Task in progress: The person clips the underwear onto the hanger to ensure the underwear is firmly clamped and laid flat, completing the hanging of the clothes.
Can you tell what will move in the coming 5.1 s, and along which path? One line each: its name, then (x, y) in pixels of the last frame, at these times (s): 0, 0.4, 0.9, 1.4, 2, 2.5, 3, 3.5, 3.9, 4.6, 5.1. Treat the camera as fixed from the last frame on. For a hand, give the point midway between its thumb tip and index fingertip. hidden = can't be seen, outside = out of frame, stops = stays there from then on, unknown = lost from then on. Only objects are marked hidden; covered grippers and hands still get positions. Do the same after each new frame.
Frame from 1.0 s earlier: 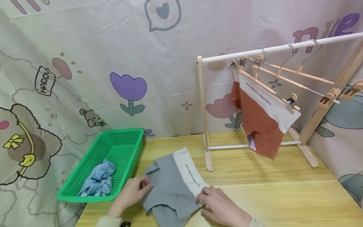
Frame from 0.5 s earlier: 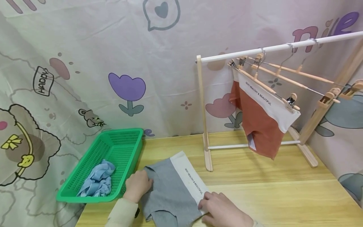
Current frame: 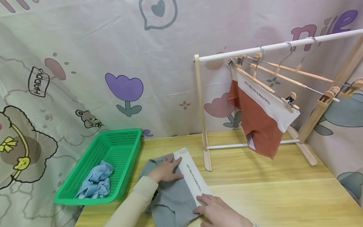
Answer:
gray underwear with white waistband: (177, 189) (178, 183) (175, 178) (174, 182) (175, 182) (175, 182) stops
left hand: (179, 168) (178, 163) (170, 221) (162, 218) (152, 180) (143, 181) (139, 197) unknown
right hand: (193, 222) (183, 221) (187, 215) (192, 214) (195, 215) (196, 214) (196, 215) (193, 206) (180, 178) (179, 167) (183, 167)

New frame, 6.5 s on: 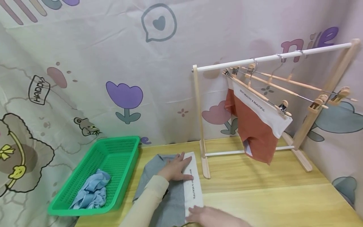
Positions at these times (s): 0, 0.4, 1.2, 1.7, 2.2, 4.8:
gray underwear with white waistband: (174, 192) (174, 192) (168, 187) stops
left hand: (190, 168) (190, 172) (195, 199) (194, 201) (195, 203) (196, 204)

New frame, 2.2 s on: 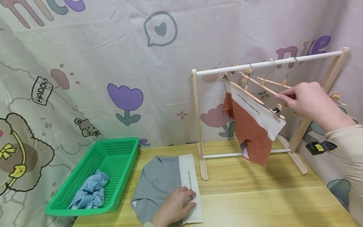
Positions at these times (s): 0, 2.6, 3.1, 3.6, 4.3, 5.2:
wooden clip hanger: (263, 87) hidden hidden (241, 200) (206, 190) (200, 182)
left hand: (193, 204) (194, 205) (194, 206) (196, 210) (199, 225) (197, 225)

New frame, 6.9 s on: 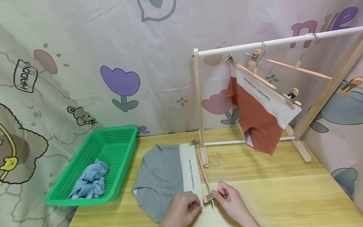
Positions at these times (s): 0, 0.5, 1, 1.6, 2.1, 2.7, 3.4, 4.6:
gray underwear with white waistband: (167, 178) (167, 179) (167, 179) (168, 179) (168, 179) (168, 180) (172, 188) (174, 188)
wooden clip hanger: (202, 167) (202, 167) (202, 167) (201, 168) (201, 167) (200, 170) (200, 180) (199, 181)
left hand: (198, 212) (198, 211) (197, 210) (198, 211) (199, 213) (199, 217) (187, 158) (187, 153)
right hand: (213, 198) (213, 200) (214, 199) (212, 200) (211, 201) (209, 206) (206, 197) (193, 152)

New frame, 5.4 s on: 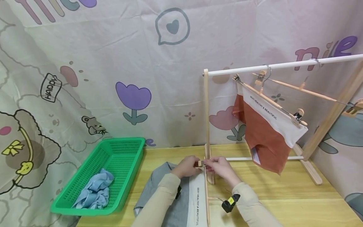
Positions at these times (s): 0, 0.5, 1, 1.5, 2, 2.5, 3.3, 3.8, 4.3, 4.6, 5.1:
left hand: (197, 171) (194, 166) (197, 166) (195, 163) (195, 161) stops

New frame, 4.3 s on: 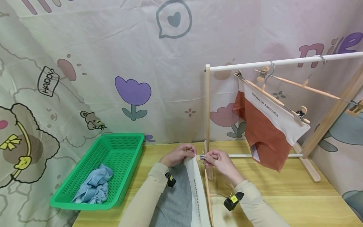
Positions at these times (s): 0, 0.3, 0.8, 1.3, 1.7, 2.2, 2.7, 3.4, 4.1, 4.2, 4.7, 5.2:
gray underwear with white waistband: (179, 197) (180, 196) (180, 196) (181, 197) (183, 198) (183, 205) (184, 207) (188, 205) (204, 202) (208, 203) (220, 201) (231, 198)
wooden clip hanger: (209, 195) (208, 194) (208, 195) (208, 194) (209, 195) (209, 196) (210, 197) (213, 187) (225, 181) (228, 181) (236, 181) (246, 178)
left hand: (193, 156) (193, 155) (195, 156) (196, 157) (197, 161) (201, 172) (204, 180) (205, 172) (214, 163) (213, 156) (204, 105) (207, 103)
right hand: (201, 159) (200, 159) (199, 160) (200, 161) (211, 170) (212, 219) (211, 222) (211, 209) (227, 203) (232, 204) (242, 207) (253, 204)

